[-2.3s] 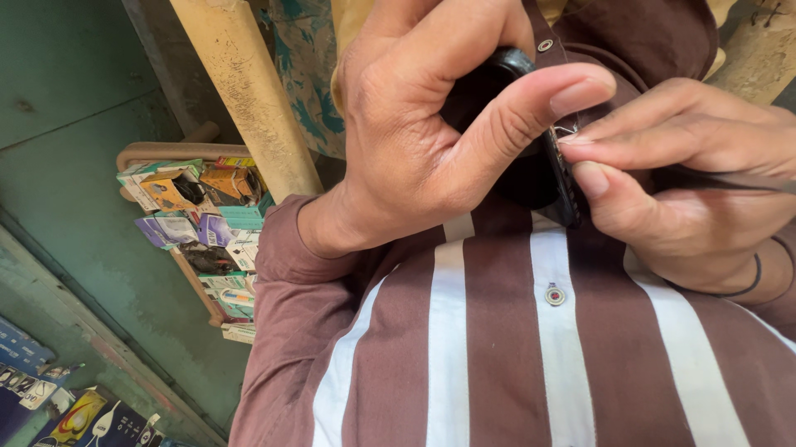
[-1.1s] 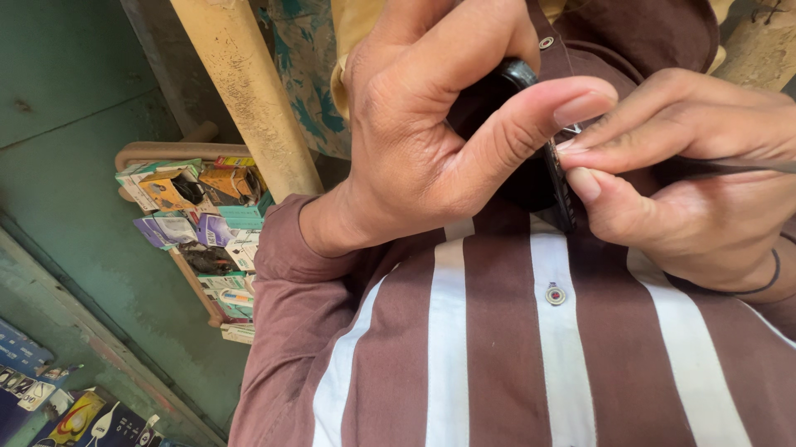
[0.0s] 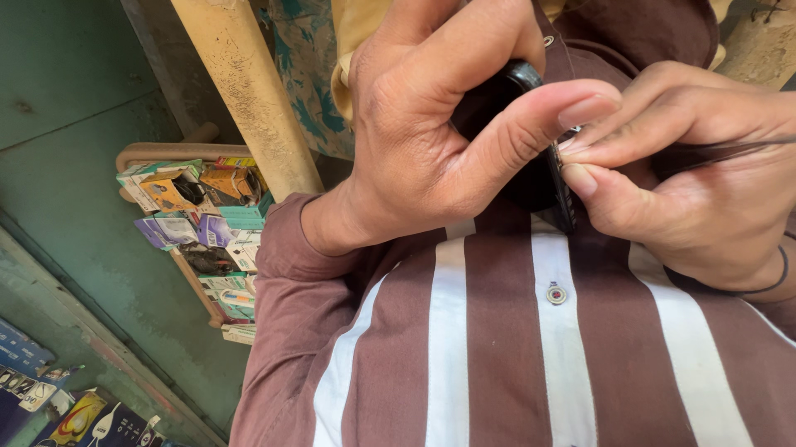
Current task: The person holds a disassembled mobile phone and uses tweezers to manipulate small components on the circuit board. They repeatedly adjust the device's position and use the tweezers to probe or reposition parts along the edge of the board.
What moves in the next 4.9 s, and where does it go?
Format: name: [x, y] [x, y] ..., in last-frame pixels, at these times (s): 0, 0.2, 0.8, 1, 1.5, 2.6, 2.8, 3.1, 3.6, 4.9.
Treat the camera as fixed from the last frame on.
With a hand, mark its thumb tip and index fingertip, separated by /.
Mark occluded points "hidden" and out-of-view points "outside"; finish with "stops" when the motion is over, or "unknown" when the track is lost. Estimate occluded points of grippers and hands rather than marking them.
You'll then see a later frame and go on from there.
metal tweezers: [721, 150] [718, 148] [714, 117] [717, 129] [724, 155] [716, 100] [716, 102] [718, 98] [718, 86] [720, 92]
left hand: [588, 101]/[517, 79] [591, 98]/[516, 80] [584, 85]/[525, 86] [586, 83]/[526, 85] [590, 79]/[522, 76] [589, 71]/[544, 65] [587, 65]/[542, 63] [586, 65]/[545, 62] [586, 64]/[541, 63] [583, 56]/[531, 49]
right hand: [573, 172]/[589, 159] [573, 168]/[585, 157] [577, 154]/[581, 153] [571, 161]/[580, 155] [567, 167]/[586, 157] [594, 144]/[594, 147] [597, 141]/[593, 147] [590, 150]/[591, 137] [593, 139]/[593, 129] [597, 145]/[591, 141]

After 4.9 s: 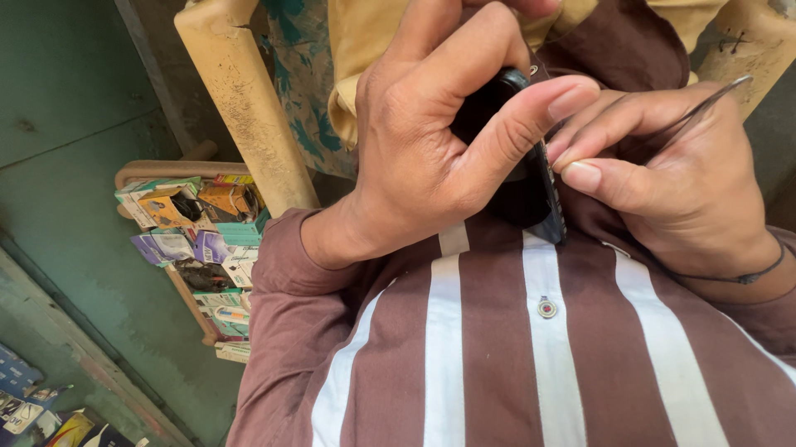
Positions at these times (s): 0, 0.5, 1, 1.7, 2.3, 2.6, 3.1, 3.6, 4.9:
metal tweezers: [687, 119] [683, 135] [682, 137] [700, 155] [698, 195] [703, 178] [704, 170] [703, 168] [691, 155]
left hand: [564, 87]/[519, 81] [571, 87]/[516, 74] [561, 96]/[529, 66] [561, 97]/[529, 74] [569, 90]/[505, 91] [573, 95]/[500, 95] [581, 103]/[510, 99] [580, 99]/[507, 97] [572, 118]/[512, 103]
right hand: [581, 165]/[575, 161] [573, 167]/[573, 158] [568, 168]/[573, 162] [570, 172]/[573, 161] [563, 180]/[570, 163] stops

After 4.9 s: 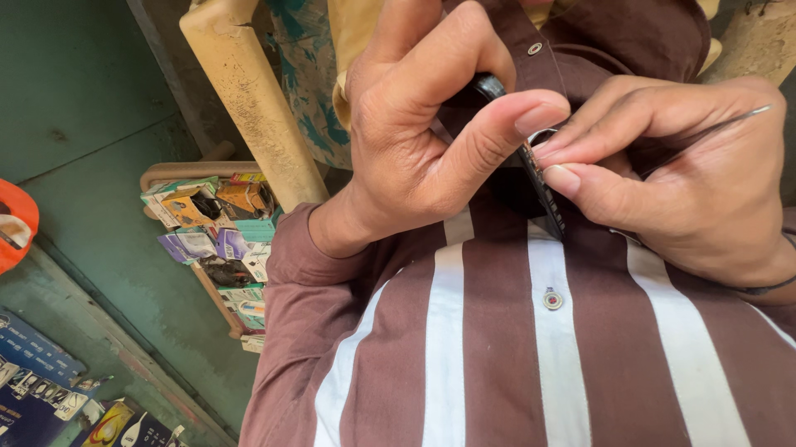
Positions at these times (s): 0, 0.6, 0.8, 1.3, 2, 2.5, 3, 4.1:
black disassembled mobile phone: [519, 161] [518, 160] [516, 160] [516, 159] [505, 145] [492, 142] stops
metal tweezers: [696, 135] [695, 130] [693, 131] [692, 130] [709, 153] [669, 164] [666, 178] [666, 165]
left hand: [557, 103]/[495, 89] [560, 100]/[498, 86] [560, 100]/[496, 90] [558, 99]/[493, 92] [525, 65]/[484, 88] [504, 59]/[488, 83] [509, 60]/[494, 80] [512, 62]/[494, 89]
right hand: [559, 169]/[562, 159] [558, 161]/[561, 155] [559, 160]/[562, 154] [560, 158]/[564, 152] outside/[699, 86] [653, 181]/[673, 128] [616, 180]/[644, 134] [620, 165]/[633, 136]

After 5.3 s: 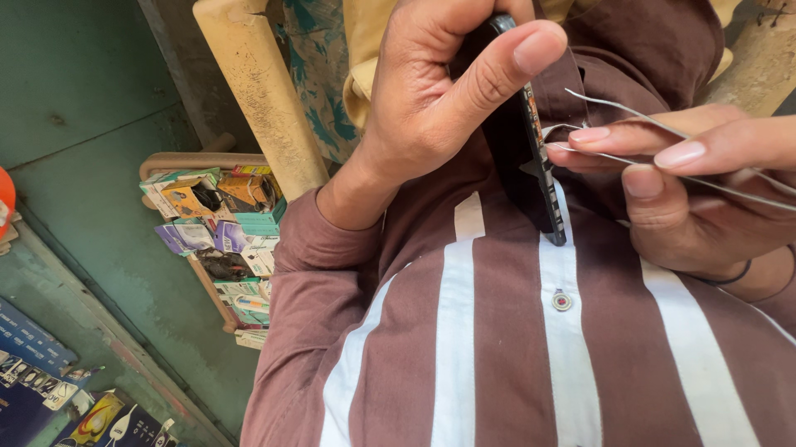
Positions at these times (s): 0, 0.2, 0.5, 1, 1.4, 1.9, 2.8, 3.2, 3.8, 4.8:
metal tweezers: [690, 156] [691, 158] [691, 163] [693, 171] [693, 173] [689, 182] stops
left hand: [547, 39]/[517, 72] [547, 39]/[518, 72] [546, 44]/[521, 73] [551, 46]/[523, 72] [552, 45]/[523, 72] [554, 50]/[526, 69] [559, 66]/[506, 78] stops
right hand: [645, 158]/[674, 132] [642, 161]/[669, 128] [639, 164]/[660, 133] [633, 163]/[622, 141] [615, 165]/[582, 142] [608, 171]/[587, 147] [611, 183]/[584, 149] stops

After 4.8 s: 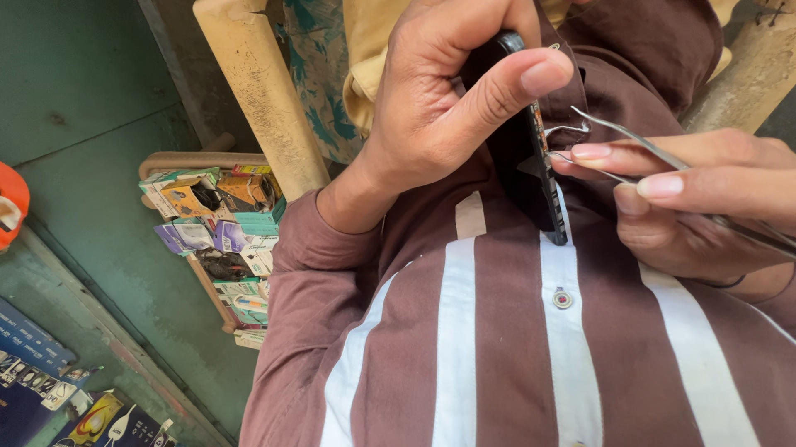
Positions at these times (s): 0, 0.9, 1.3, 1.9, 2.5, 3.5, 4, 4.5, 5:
black disassembled mobile phone: [522, 139] [536, 150] [525, 137] [517, 136] [513, 137] [521, 146] [526, 140] [523, 143] [521, 148]
metal tweezers: [688, 190] [699, 181] [694, 172] [688, 180] [718, 136] [725, 146] [727, 117] [716, 87] [727, 74]
left hand: [562, 68]/[522, 82] [596, 76]/[544, 64] [557, 62]/[526, 75] [549, 61]/[526, 83] [548, 64]/[515, 81] [578, 73]/[526, 77] [586, 63]/[542, 69] [588, 55]/[544, 67] [575, 63]/[518, 77]
right hand: [608, 182]/[580, 148] [652, 174]/[637, 148] [639, 176]/[632, 157] [629, 174]/[631, 156] [769, 197]/[764, 134] [572, 155]/[569, 145] [580, 143]/[584, 148] [595, 133]/[586, 135] [605, 120]/[591, 120]

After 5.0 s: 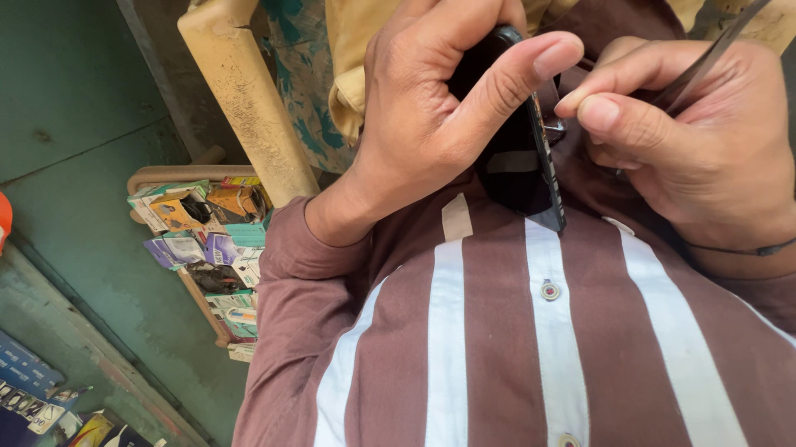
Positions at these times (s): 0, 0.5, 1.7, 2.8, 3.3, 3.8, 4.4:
metal tweezers: [706, 60] [722, 67] [683, 188] [692, 164] [678, 200] [666, 213] [700, 143]
left hand: [566, 49]/[512, 67] [569, 50]/[517, 64] [569, 52]/[521, 67] [564, 59]/[515, 68] stops
right hand: [595, 108]/[582, 109] [594, 115]/[583, 111] [562, 156]/[569, 135] [557, 156]/[564, 134] [555, 169]/[567, 143] [551, 172]/[564, 144] [560, 152]/[567, 137]

